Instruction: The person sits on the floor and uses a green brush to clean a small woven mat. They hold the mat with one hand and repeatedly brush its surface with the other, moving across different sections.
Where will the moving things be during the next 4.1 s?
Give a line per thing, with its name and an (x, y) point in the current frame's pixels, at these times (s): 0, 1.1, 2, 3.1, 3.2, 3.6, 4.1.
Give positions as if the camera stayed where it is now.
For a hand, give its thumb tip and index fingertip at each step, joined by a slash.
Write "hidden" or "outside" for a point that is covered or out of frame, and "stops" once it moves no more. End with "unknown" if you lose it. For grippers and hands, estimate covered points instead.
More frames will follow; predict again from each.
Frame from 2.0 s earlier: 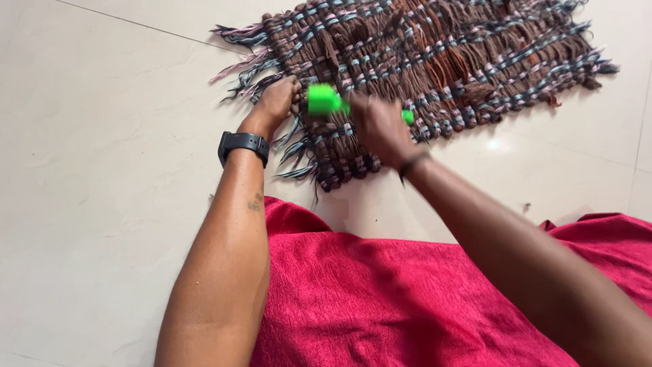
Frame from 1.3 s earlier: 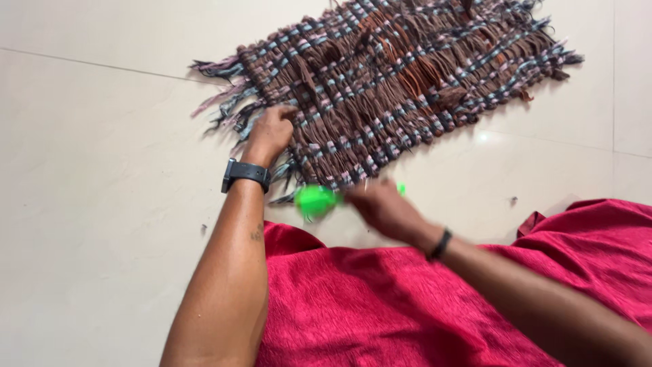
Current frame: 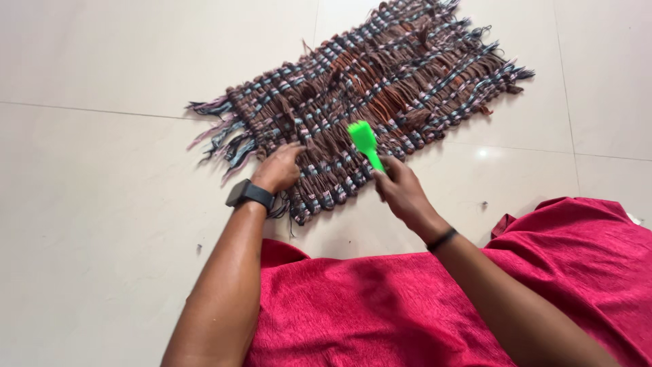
green brush: (372, 155) (441, 187) (404, 284) (366, 194) (369, 177) (354, 114) (304, 106)
small gray lint clump: hidden hidden (348, 211) (158, 248) stops
left hand: (290, 165)/(301, 144) (325, 139)/(337, 113) (399, 299)/(396, 286) (115, 254)/(123, 235) (131, 234)/(132, 217) (309, 171)/(286, 141) (317, 164)/(279, 141)
right hand: (373, 171)/(370, 166) (467, 217)/(474, 243) (434, 294)/(445, 322) (402, 204)/(414, 223) (404, 178)/(415, 199) (367, 124)/(363, 119) (333, 114)/(327, 129)

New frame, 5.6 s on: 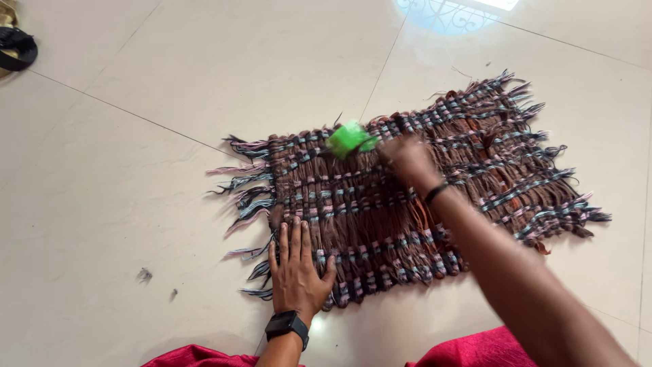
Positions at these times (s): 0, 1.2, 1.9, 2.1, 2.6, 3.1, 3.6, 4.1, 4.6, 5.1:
green brush: (367, 143) (423, 161) (393, 212) (360, 254) (354, 249) (473, 246) (313, 243) (419, 217) (456, 238) (495, 226)
left hand: (329, 256)/(301, 220) (326, 261)/(293, 226) (294, 247)/(277, 240) (290, 257)/(279, 245) (292, 272)/(276, 263) (307, 269)/(273, 252) (294, 290)/(265, 247) (289, 280)/(270, 246) (299, 268)/(277, 260) (293, 252)/(272, 241)
right hand: (388, 141)/(388, 157) (430, 181)/(425, 202) (412, 231)/(407, 243) (397, 256)/(394, 252) (377, 272)/(379, 294) (482, 270)/(470, 291) (330, 266)/(324, 286) (424, 235)/(417, 247) (471, 260)/(459, 275) (501, 245)/(494, 256)

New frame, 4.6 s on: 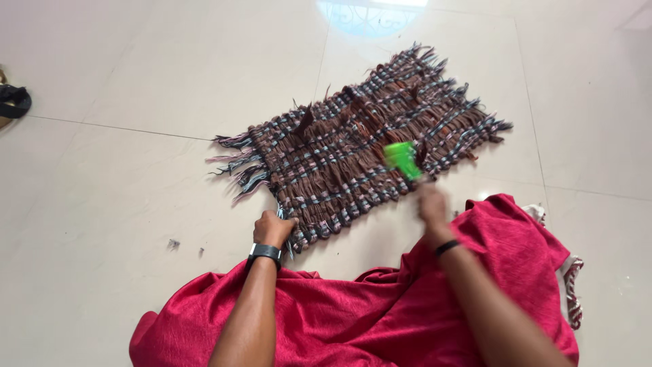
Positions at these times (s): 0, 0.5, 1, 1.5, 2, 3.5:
green brush: (410, 168) (434, 153) (387, 141) (339, 170) (339, 160) (378, 124)
left hand: (297, 221)/(277, 220) (289, 209)/(271, 206) (330, 246)/(289, 202) (331, 251)/(297, 203) (309, 196)/(285, 172) (270, 189)/(248, 196)
right hand: (423, 181)/(417, 195) (441, 164)/(439, 176) (401, 141)/(399, 154) (359, 174)/(349, 175) (359, 170)/(356, 183) (396, 132)/(396, 151)

